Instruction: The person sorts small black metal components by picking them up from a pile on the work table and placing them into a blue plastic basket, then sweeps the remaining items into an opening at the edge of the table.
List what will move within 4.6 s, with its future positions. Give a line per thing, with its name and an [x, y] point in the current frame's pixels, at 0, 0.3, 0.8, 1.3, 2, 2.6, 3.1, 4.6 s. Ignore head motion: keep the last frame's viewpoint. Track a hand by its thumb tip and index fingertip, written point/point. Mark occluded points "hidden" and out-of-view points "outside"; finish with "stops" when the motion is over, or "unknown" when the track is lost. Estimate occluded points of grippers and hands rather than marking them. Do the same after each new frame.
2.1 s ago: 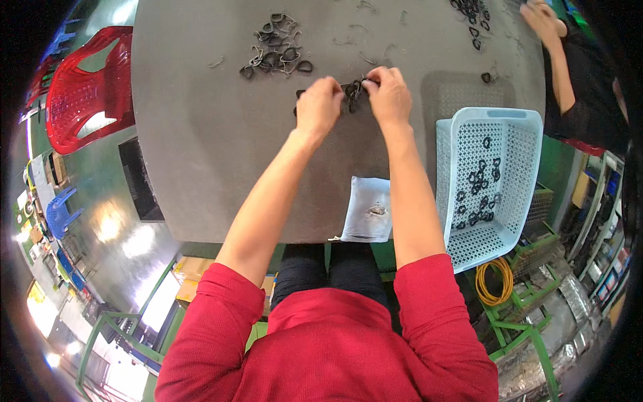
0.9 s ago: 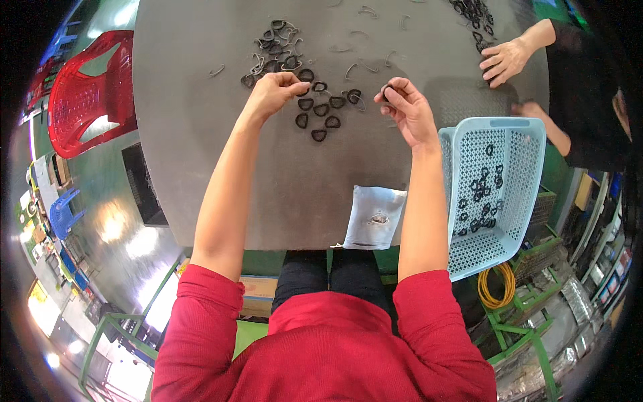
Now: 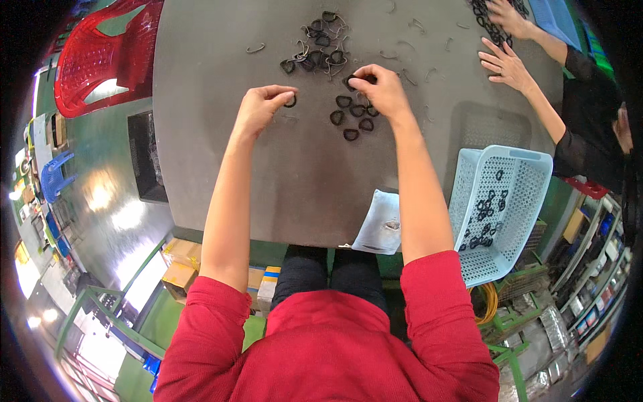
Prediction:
black D-ring: [344, 102] [344, 102] [343, 102] [320, 99] [316, 132] hidden hidden hidden
black D-ring: [358, 111] [358, 111] [358, 111] [358, 111] [411, 124] [451, 170] hidden hidden
black D-ring: [389, 104] [389, 104] [396, 102] [406, 121] hidden hidden hidden hidden
black D-ring: [351, 82] [413, 109] hidden hidden hidden hidden hidden hidden
black D-ring: [289, 99] [278, 101] [291, 107] [304, 113] hidden hidden hidden hidden
left hand: [289, 94]/[291, 89] [287, 83]/[294, 91] [339, 101]/[332, 93] [309, 79]/[319, 79] [337, 103]/[339, 112] [398, 114]/[392, 124] [352, 127]/[349, 115] [359, 57]/[356, 42]
right hand: [354, 78]/[357, 74] [413, 90]/[405, 87] [391, 103]/[397, 103] [419, 126]/[424, 123] [389, 119]/[390, 118] [432, 160]/[440, 152] [426, 163]/[429, 156] [460, 126]/[466, 112]

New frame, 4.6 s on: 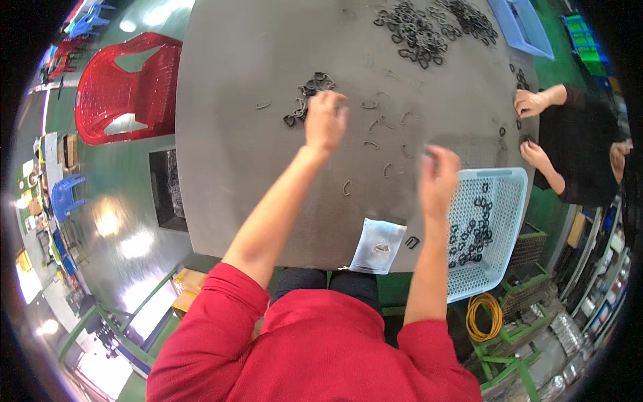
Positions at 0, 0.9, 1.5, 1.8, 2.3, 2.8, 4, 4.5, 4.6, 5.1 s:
black D-ring: hidden [279, 88] [263, 87] [270, 92] [260, 99] hidden hidden hidden hidden hidden
black D-ring: hidden [284, 121] [284, 121] [286, 122] [280, 147] [273, 136] hidden hidden hidden hidden
black D-ring: hidden hidden hidden hidden [294, 132] [294, 132] [295, 139] [305, 146] [341, 147] hidden
left hand: [345, 111]/[342, 99] [263, 90]/[268, 87] [240, 117]/[244, 116] [293, 125]/[283, 124] [278, 147]/[276, 150] [272, 137]/[268, 138] [291, 158]/[280, 154] [266, 135]/[269, 143] [278, 119]/[278, 130] [316, 123]/[312, 111]
right hand: [428, 160]/[431, 147] [317, 94]/[320, 82] [259, 81]/[261, 74] [273, 93]/[275, 82] [259, 99]/[263, 90] [334, 100]/[340, 102] [297, 139]/[305, 132] [311, 146]/[316, 146] [328, 133]/[328, 135] [331, 119]/[334, 111]

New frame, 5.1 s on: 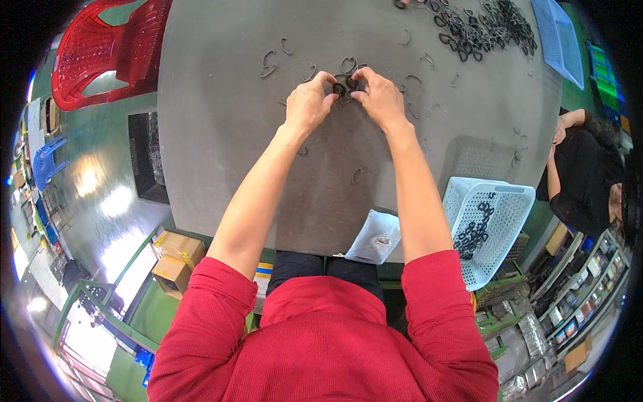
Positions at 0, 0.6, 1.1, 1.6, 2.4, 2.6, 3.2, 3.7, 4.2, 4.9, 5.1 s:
bunch of black D-rings and trimmings: hidden hidden hidden [462, 33] [462, 33] [462, 33] [454, 39] [380, 134] [435, 130] [435, 128] [421, 149]
pile of thin curved trimmings: hidden [345, 80] [345, 80] [345, 80] [345, 80] [345, 80] [250, 80] [256, 81] stops
left hand: [334, 95]/[331, 80] [308, 110]/[305, 111] [495, 252]/[503, 235] [423, 174]/[441, 158] [383, 187]/[405, 174] [379, 112]/[387, 87] [290, 79]/[285, 54] [291, 76]/[285, 51] [360, 86]/[374, 57] [368, 75]/[372, 59] [404, 123]/[404, 105]
right hand: [353, 93]/[358, 84] [355, 89]/[361, 85] [490, 231]/[489, 229] [494, 239]/[509, 239] [469, 183]/[476, 173] [437, 159]/[442, 147] [439, 31]/[448, 27] [372, 127]/[379, 116] [443, 124]/[445, 107] [441, 133]/[449, 122] [433, 150]/[438, 139]

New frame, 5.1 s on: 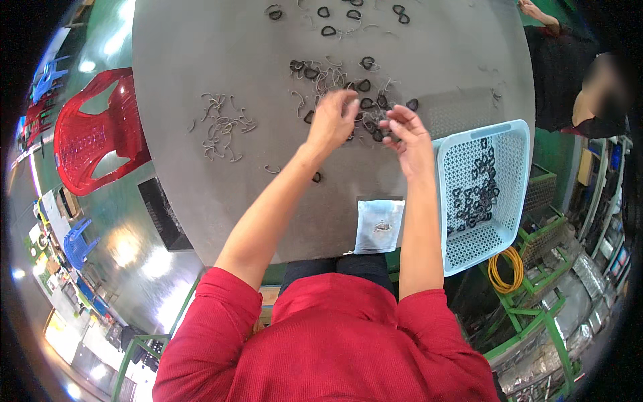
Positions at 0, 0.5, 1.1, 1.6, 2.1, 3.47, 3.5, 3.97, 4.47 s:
black D-ring: [368, 62] [368, 62] [368, 62] [364, 71] [381, 68] hidden hidden hidden hidden
black D-ring: [296, 65] [296, 65] [296, 65] [312, 66] [301, 68] hidden hidden hidden hidden
left hand: [357, 108]/[353, 92] [369, 114]/[363, 110] [293, 71]/[306, 74] [310, 65]/[313, 69] [293, 64]/[295, 69] [320, 111]/[310, 106] [320, 110]/[309, 106] [429, 160]/[423, 146] [373, 97]/[368, 87]
right hand: [395, 122]/[398, 109] [413, 104]/[426, 94] [383, 52]/[382, 56] [368, 68]/[375, 68] [387, 69]/[390, 73] [341, 95]/[346, 84] [341, 95]/[345, 85] [455, 161]/[457, 161] [391, 117]/[397, 107]

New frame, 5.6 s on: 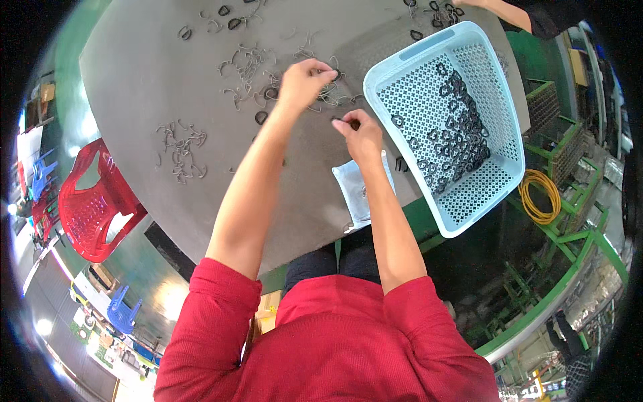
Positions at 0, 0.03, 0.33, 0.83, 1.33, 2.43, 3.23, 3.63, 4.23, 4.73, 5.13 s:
black D-ring: [277, 161] [277, 161] [277, 161] [277, 161] [277, 161] [277, 161] [277, 161] [277, 161] [277, 161] [298, 153] hidden
black D-ring: [255, 143] [255, 143] [255, 143] [255, 143] [255, 143] [255, 143] [255, 143] [255, 143] [258, 140] [250, 153] [253, 160]
left hand: [329, 73]/[325, 71] [323, 71]/[321, 70] [254, 84]/[258, 81] [300, 88]/[305, 95] [291, 83]/[285, 73] [276, 42]/[266, 35] [275, 101]/[263, 97] [229, 133]/[231, 129] [267, 140]/[256, 142] [263, 146]/[253, 146] [265, 153]/[252, 151]
right hand: [334, 123]/[344, 123] [329, 124]/[339, 124] [312, 123]/[320, 122] [315, 109]/[318, 106] [346, 97]/[342, 99] [297, 67]/[296, 72] [282, 88]/[291, 81] [274, 115]/[278, 108] [278, 155]/[282, 146] [296, 153]/[299, 153] [294, 92]/[298, 85]

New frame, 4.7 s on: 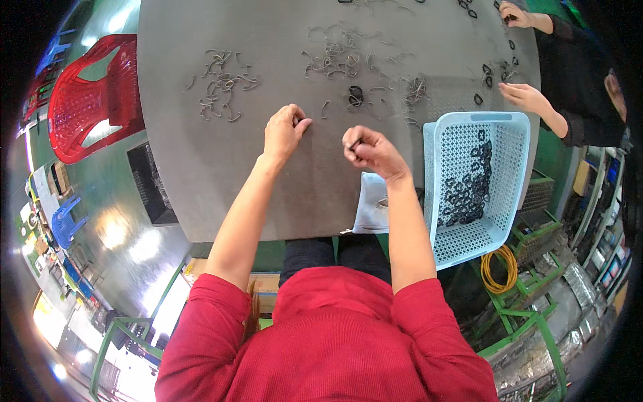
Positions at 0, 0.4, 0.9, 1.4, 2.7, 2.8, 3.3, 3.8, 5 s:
black D-ring: [296, 122] [297, 130] [296, 136] hidden hidden hidden hidden hidden hidden
black D-ring: [355, 91] [355, 91] [355, 91] [314, 82] hidden hidden hidden hidden hidden
pile of thin curved trimmings: [338, 54] [338, 54] [338, 54] [338, 54] [338, 54] [338, 54] [323, 54] [234, 90] [237, 95]
left hand: [308, 121]/[298, 116] [307, 129]/[296, 121] [305, 134]/[295, 128] [313, 88]/[299, 82] [396, 158]/[410, 123] [407, 141]/[414, 108] [353, 54]/[351, 30] [229, 114]/[209, 111] [230, 118]/[209, 112]
right hand: [353, 145]/[353, 146] [365, 90]/[370, 85] [357, 99]/[363, 95] [358, 105]/[366, 90] [450, 206]/[459, 194] [448, 207]/[457, 194] [456, 193]/[461, 182] outside [343, 8]/[354, 6]

